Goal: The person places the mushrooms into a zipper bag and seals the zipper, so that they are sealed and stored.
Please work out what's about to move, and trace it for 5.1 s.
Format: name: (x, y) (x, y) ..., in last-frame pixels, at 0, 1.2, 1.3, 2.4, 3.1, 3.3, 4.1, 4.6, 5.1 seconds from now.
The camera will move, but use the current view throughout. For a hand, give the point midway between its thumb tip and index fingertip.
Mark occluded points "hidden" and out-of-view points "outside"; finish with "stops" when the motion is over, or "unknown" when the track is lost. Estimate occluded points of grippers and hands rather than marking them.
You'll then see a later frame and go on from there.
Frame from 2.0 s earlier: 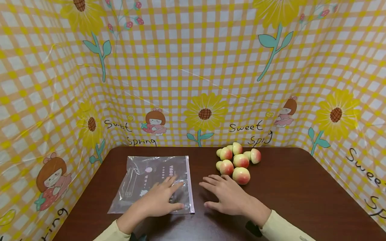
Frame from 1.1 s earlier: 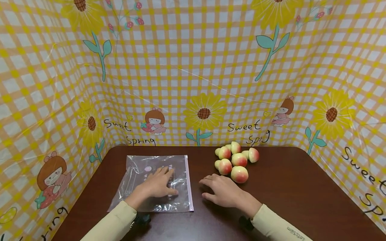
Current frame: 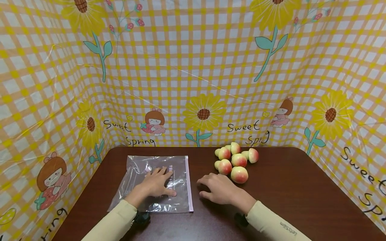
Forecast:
right hand: (209, 186) (207, 181) (207, 180) (201, 176) (201, 179) stops

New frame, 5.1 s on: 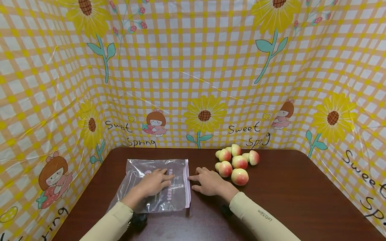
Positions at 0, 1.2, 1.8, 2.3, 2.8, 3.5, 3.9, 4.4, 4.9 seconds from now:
left hand: (184, 177) (182, 170) (181, 167) (182, 168) (182, 169) (182, 166) (184, 168) stops
right hand: (200, 181) (201, 182) (202, 182) (202, 176) (199, 178) (200, 178) (201, 178) (199, 177) (205, 172)

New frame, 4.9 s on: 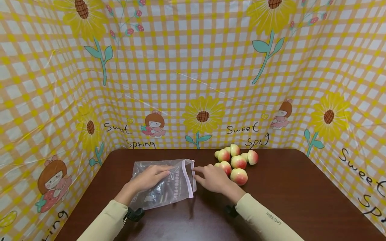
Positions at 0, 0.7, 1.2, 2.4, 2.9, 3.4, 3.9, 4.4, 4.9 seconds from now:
yellow and red toy mushroom: (224, 167) (224, 167) (224, 167) (221, 168) (222, 168) (221, 168) (218, 166) (213, 165) (206, 167)
right hand: (204, 172) (218, 166) (226, 165) (236, 169) (236, 169) (236, 169) (233, 167) (227, 166) (221, 170)

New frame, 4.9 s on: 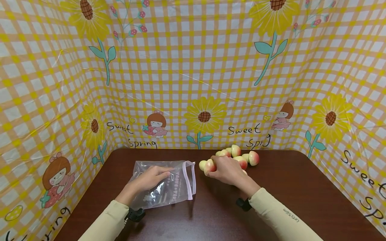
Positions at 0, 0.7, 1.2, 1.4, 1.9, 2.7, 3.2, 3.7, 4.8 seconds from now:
yellow and red toy mushroom: (207, 166) (197, 172) (190, 172) (186, 175) (179, 177) (175, 180) stops
right hand: (222, 170) (209, 174) (201, 174) (197, 175) (193, 179) (194, 177) (195, 177) (204, 174) (227, 171)

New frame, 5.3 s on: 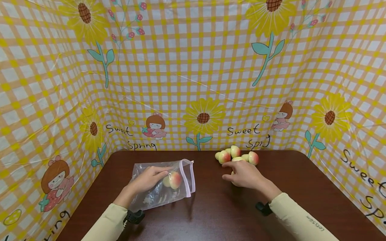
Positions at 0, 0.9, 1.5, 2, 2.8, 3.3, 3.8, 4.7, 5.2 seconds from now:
yellow and red toy mushroom: (239, 178) (239, 178) (239, 178) (239, 178) (240, 179) (240, 179) (238, 179) (227, 177) (219, 175)
right hand: (232, 171) (241, 172) (245, 173) (248, 174) (252, 180) (252, 181) (251, 180) (241, 178) (233, 177)

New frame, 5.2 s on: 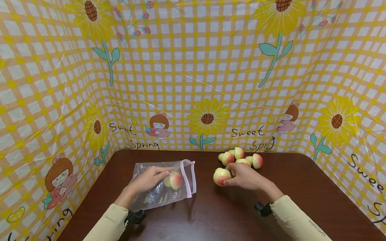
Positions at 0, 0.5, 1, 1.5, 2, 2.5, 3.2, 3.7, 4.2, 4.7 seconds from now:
yellow and red toy mushroom: (223, 177) (215, 175) (208, 174) (200, 173) (195, 176) (191, 177) (186, 180) (183, 180) (181, 182) (179, 183)
right hand: (237, 179) (228, 176) (220, 175) (213, 175) (207, 177) (204, 179) (199, 180) (196, 180) (195, 177) (198, 180)

